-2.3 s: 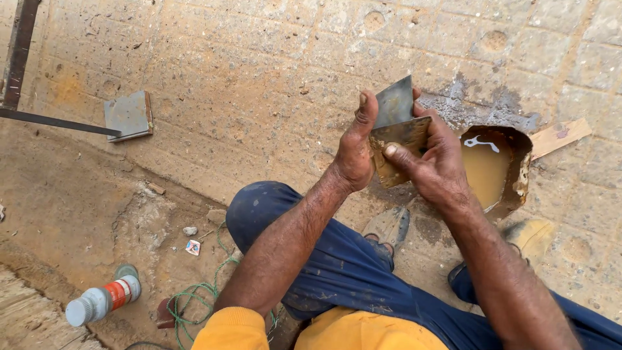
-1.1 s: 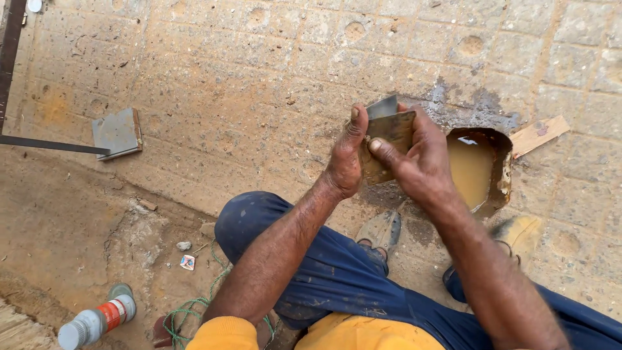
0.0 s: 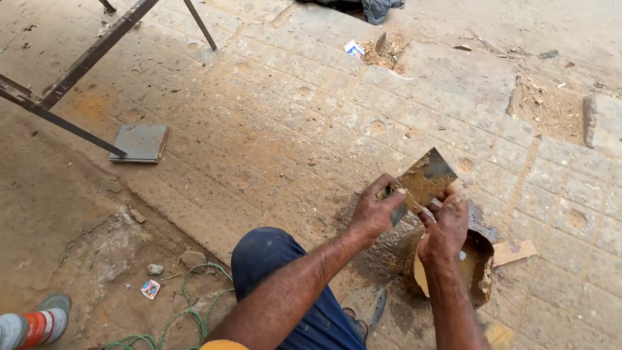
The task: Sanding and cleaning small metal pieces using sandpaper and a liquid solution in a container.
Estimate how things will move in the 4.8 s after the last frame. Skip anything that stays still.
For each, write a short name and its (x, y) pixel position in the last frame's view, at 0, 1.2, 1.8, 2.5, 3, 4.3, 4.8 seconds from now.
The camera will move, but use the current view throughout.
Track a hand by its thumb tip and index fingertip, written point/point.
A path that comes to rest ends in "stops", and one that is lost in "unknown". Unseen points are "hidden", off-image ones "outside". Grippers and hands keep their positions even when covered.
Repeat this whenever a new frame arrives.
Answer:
grey metal scraper plate smeared with putty: (398, 202) (403, 219) (387, 168) (400, 183) (405, 188) (403, 194) (407, 198)
dark metal scraper plate: (428, 178) (410, 176) (418, 192) (405, 179) (440, 177) (440, 187) (436, 190)
left hand: (404, 192)/(401, 187) (410, 195)/(397, 156) (363, 137)/(393, 136) (387, 161)/(422, 173) (389, 158)/(415, 166) (390, 157)/(416, 169) (435, 213)/(418, 181)
right hand: (452, 194)/(444, 189) (421, 194)/(421, 190) (415, 193)/(420, 186) (404, 173)/(407, 166) (436, 171)/(440, 168) (436, 190)/(450, 178) (420, 192)/(438, 184)

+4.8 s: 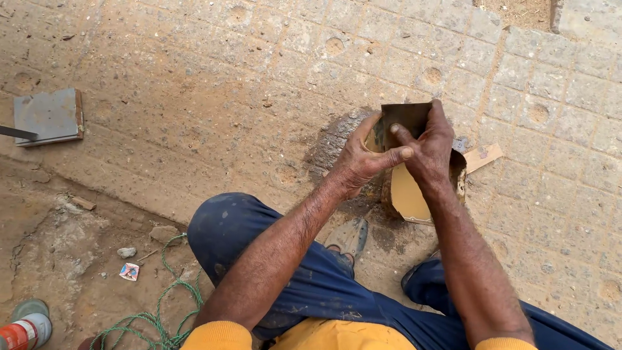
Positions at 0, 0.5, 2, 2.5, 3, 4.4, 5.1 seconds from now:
grey metal scraper plate smeared with putty: (373, 139) (368, 139) (362, 125) (355, 141) (354, 140) (357, 126) (348, 157)
dark metal scraper plate: (404, 124) (398, 129) (374, 145) (385, 138) (379, 143) (365, 151) (371, 141)
left hand: (405, 154)/(384, 117) (400, 152)/(390, 110) (352, 111)/(378, 110) (342, 111)/(366, 111) (346, 113)/(365, 107) (343, 109)/(356, 102) (341, 112)/(356, 109)
right hand: (387, 130)/(405, 117) (385, 135)/(400, 117) (366, 144)/(377, 123) (374, 144)/(381, 121) (371, 148)/(380, 129) (356, 155)/(368, 126) (359, 148)/(369, 122)

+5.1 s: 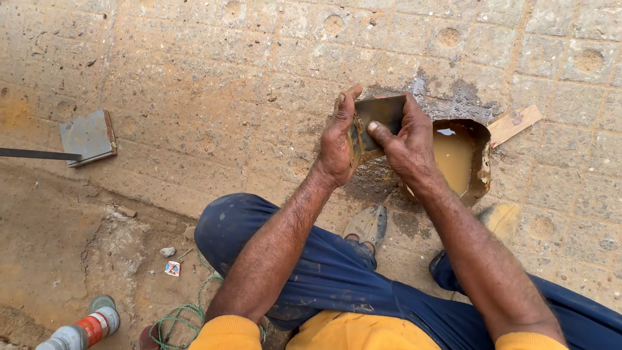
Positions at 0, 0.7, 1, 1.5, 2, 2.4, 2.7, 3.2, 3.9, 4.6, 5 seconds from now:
grey metal scraper plate smeared with putty: (356, 141) (358, 124) (355, 108) (346, 140) (353, 151) (355, 157) (350, 113) (362, 137) (348, 110) (345, 101) (368, 107)
dark metal scraper plate: (379, 121) (395, 120) (371, 133) (366, 133) (372, 125) (373, 129) (421, 106) (401, 119) (397, 121) (415, 107) (408, 107)
left hand: (338, 96)/(362, 87) (333, 95)/(356, 80) (343, 97)/(357, 80) (339, 96)/(355, 90) (339, 98)/(364, 97) (333, 95)/(362, 91) (326, 88)/(339, 59) (372, 115)/(384, 94) (320, 86)/(356, 74) (320, 83)/(349, 67) (354, 108)/(368, 79)
right hand: (366, 130)/(375, 101) (383, 126)/(394, 110) (367, 134)/(377, 120) (366, 135)/(377, 107) (366, 126)/(376, 101) (361, 136)/(370, 111) (410, 105)/(414, 88) (394, 125)/(400, 103) (380, 129)/(387, 104) (404, 109)/(417, 91) (401, 111)/(411, 91)

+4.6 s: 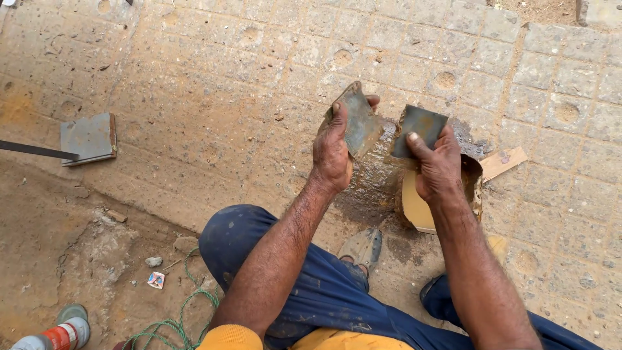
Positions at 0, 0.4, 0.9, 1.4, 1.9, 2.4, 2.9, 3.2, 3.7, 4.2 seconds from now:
grey metal scraper plate smeared with putty: (358, 121) (379, 129) (385, 164) (373, 182) (368, 166) (373, 141) (404, 161) (378, 142) (376, 128) (375, 144)
dark metal scraper plate: (419, 133) (413, 133) (419, 134) (380, 148) (392, 141) (407, 133) (411, 139) (422, 140) (467, 120) (407, 131)
left hand: (337, 102)/(363, 91) (368, 127)/(379, 104) (405, 172)/(409, 133) (402, 158)/(397, 137) (359, 148)/(368, 115) (356, 130)/(374, 97) (427, 212)/(390, 93) (359, 120)/(379, 152) (363, 122)/(353, 128) (396, 149)/(395, 128)
right hand: (409, 134)/(422, 119) (406, 136)/(415, 119) (411, 142)/(419, 125) (382, 153)/(388, 140) (389, 146)/(400, 119) (406, 139)/(406, 116) (415, 139)/(416, 119) (422, 149)/(435, 145) (458, 118)/(481, 101) (400, 137)/(412, 121)

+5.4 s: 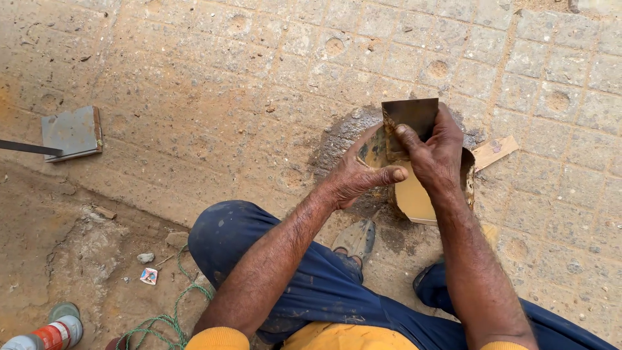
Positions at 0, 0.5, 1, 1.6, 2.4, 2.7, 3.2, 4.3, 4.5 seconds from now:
grey metal scraper plate smeared with putty: (374, 149) (376, 148) (368, 147) (364, 127) (384, 130) (355, 158) (369, 128) (373, 141) (379, 119)
dark metal scraper plate: (409, 123) (412, 126) (402, 131) (374, 147) (362, 145) (369, 136) (373, 151) (372, 172) (386, 152)
left hand: (396, 172)/(393, 125) (396, 177)/(386, 126) (385, 171)/(379, 122) (370, 145)/(373, 118) (358, 146)/(385, 110) (348, 115)/(379, 109) (346, 115)/(374, 99) (349, 123)/(386, 120) (346, 106)/(392, 97)
right hand: (395, 128)/(407, 109) (394, 130)/(403, 115) (385, 136)/(393, 127) (364, 153)/(373, 134) (363, 157)/(369, 132) (371, 147)/(379, 126) (365, 159)/(373, 130) (361, 177)/(369, 145) (373, 165)/(384, 124)

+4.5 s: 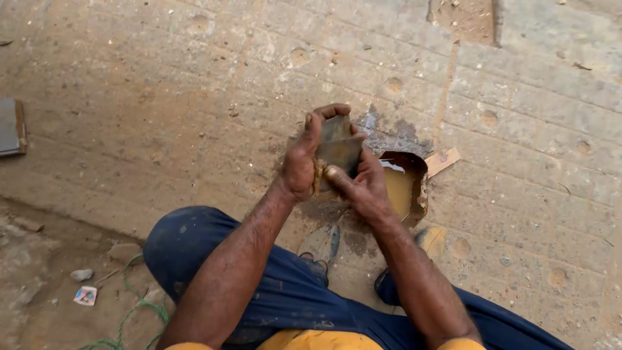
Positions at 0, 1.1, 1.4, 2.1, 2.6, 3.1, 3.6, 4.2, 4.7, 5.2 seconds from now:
grey metal scraper plate smeared with putty: (333, 130) (323, 140) (325, 142) (320, 133) (313, 144) (331, 139) (297, 151) (326, 136) (316, 145) (314, 153)
dark metal scraper plate: (339, 160) (360, 151) (359, 144) (327, 165) (338, 149) (328, 158) (325, 155) (327, 159) (319, 170) (344, 151)
left hand: (305, 117)/(343, 112) (301, 115)/(336, 112) (307, 115)/(337, 112) (293, 111)/(326, 112) (327, 131)/(336, 121) (328, 147)/(339, 134) (322, 150)/(330, 149) (304, 137)/(330, 129) (298, 134)/(323, 121) (294, 122)/(326, 118)
right hand: (328, 172)/(337, 136) (348, 159)/(364, 134) (345, 148)/(358, 132) (320, 167)/(333, 140) (331, 152)/(340, 135) (319, 164)/(329, 142) (316, 161)/(324, 138) (318, 163)/(329, 147) (310, 177)/(318, 151) (334, 154)/(346, 140)

